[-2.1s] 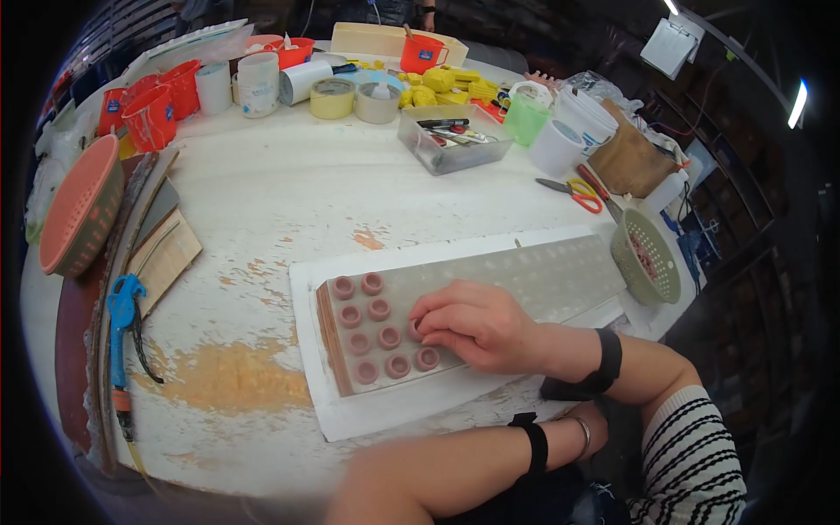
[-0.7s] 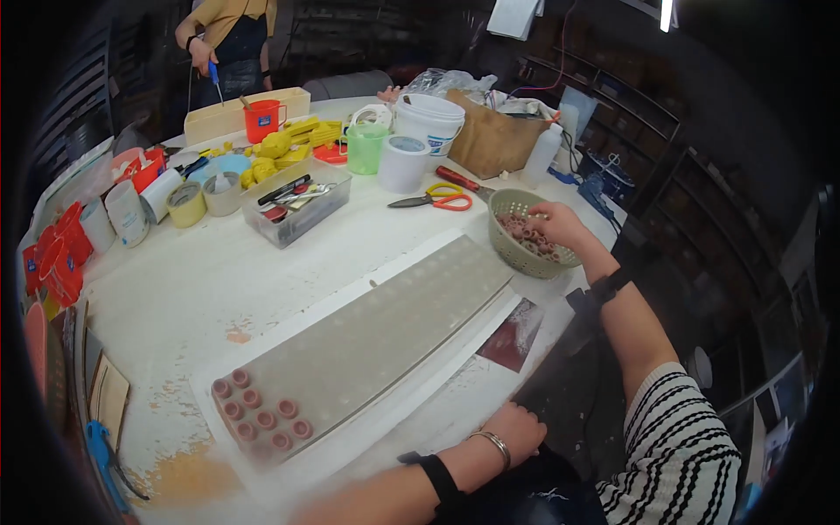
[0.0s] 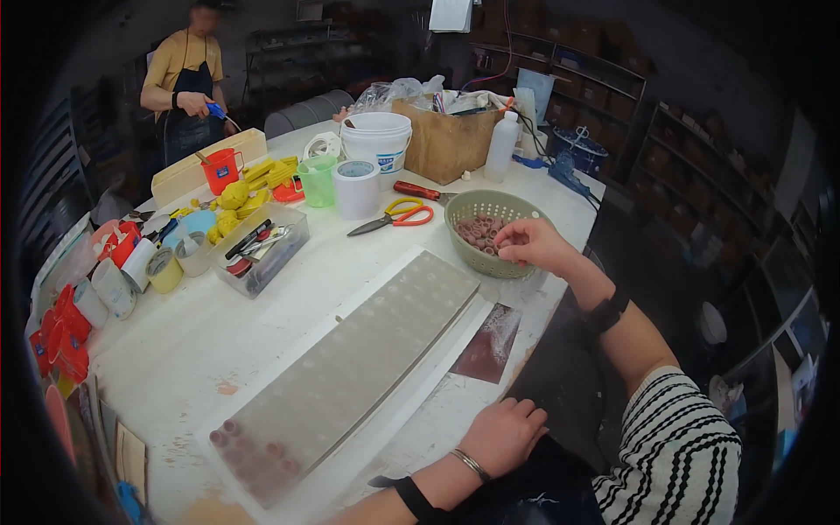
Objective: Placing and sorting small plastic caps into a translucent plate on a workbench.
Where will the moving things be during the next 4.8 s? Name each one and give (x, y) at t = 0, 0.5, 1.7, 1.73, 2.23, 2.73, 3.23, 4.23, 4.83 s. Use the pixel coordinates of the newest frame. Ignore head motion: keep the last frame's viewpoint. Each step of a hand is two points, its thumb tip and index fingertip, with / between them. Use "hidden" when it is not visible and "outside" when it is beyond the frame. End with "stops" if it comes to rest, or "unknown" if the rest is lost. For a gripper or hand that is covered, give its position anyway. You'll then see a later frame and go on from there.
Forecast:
small reddish-brown plastic cap: (503, 245) (503, 322) hidden hidden hidden hidden hidden hidden hidden
left hand: (540, 435)/(536, 425) (511, 409)/(507, 379) (503, 416)/(494, 374) (504, 417)/(496, 374) (507, 416)/(497, 372) (509, 413)/(498, 369) (510, 411)/(498, 368) (501, 414)/(491, 369) (500, 417)/(494, 374)
right hand: (500, 256)/(495, 246) (515, 332)/(505, 322) (503, 342)/(506, 338) (510, 333)/(513, 330) (510, 337)/(515, 335) (521, 316)/(525, 313) (517, 321)/(520, 317) (507, 331)/(510, 328) (548, 294)/(547, 293)

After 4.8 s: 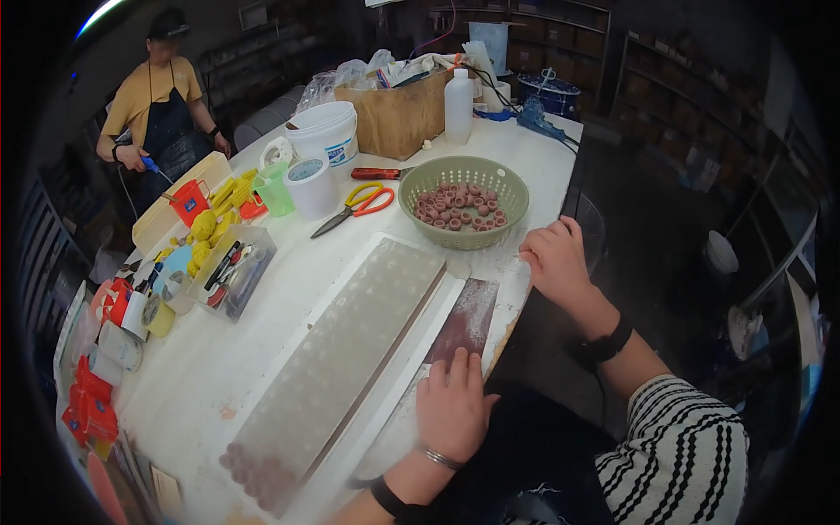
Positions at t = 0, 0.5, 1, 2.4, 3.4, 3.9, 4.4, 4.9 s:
small reddish-brown plastic cap: hidden (494, 322) (474, 370) (252, 450) stops
left hand: (491, 397)/(475, 355) (493, 371)/(469, 340) (474, 361)/(471, 362) (536, 391)/(539, 382) (538, 396)/(541, 388) (527, 410)/(518, 406) (524, 418)/(509, 409) (520, 418)/(506, 407)
right hand: (525, 257)/(524, 256) (508, 312)/(494, 316) (485, 351)/(471, 364) (278, 444)/(271, 441) (284, 448)/(274, 448) (402, 197)/(396, 192) (439, 210)/(442, 206) (459, 216)/(455, 211)

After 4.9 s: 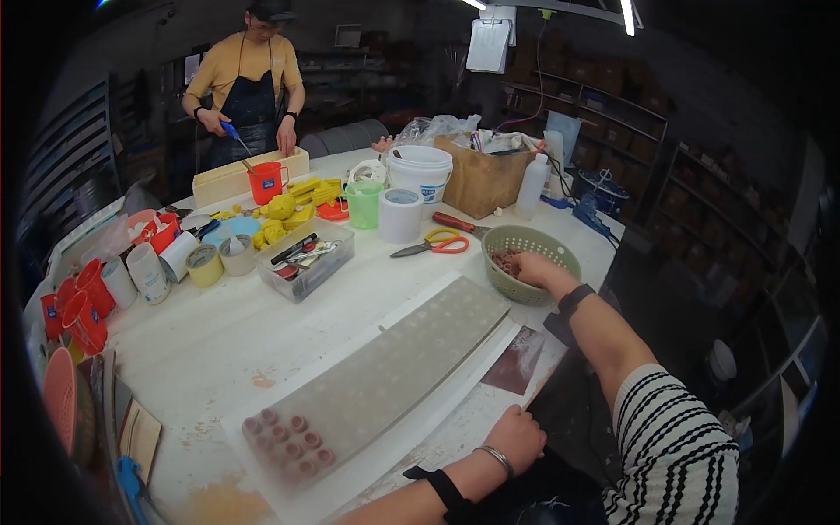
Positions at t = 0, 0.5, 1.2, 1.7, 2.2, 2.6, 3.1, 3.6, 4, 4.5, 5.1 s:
small reddish-brown plastic cap: hidden (542, 306) (530, 357) hidden hidden hidden hidden hidden hidden hidden (550, 343)
left hand: (536, 455)/(525, 445) (539, 423)/(540, 397) (525, 427)/(520, 386) (535, 422)/(524, 383) (533, 395)/(526, 376) (536, 390)/(528, 375) (535, 386)/(527, 374) (539, 388)/(531, 374) (537, 396)/(529, 378) (531, 407)/(524, 384) (533, 411)/(524, 371)
right hand: (518, 280)/(514, 276) (547, 305)/(541, 295) (531, 362)/(534, 355) (535, 365)/(537, 359) (548, 335)/(553, 333) (552, 327)/(557, 325) (551, 328)/(555, 326) (546, 335)/(550, 332) (555, 323)/(559, 321) (540, 345)/(544, 343) (556, 343)/(551, 344)

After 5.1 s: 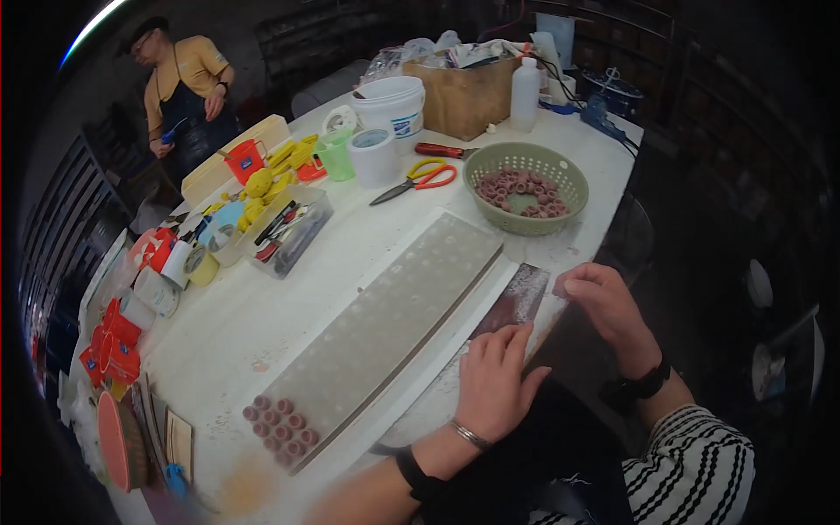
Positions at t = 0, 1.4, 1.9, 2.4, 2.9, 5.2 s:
small reddish-brown plastic cap: (562, 285) (546, 234) (338, 349) (334, 358) (332, 362) (339, 322)
left hand: (541, 370)/(527, 325) (583, 351)/(571, 354) (574, 425)/(571, 412) (568, 408)/(569, 394) (569, 412)/(574, 396) (606, 333)/(601, 319)
right hand: (568, 285)/(563, 285) (531, 255)/(528, 259) (305, 378)/(308, 373) (301, 383)/(297, 379) (303, 385)/(296, 383) unknown

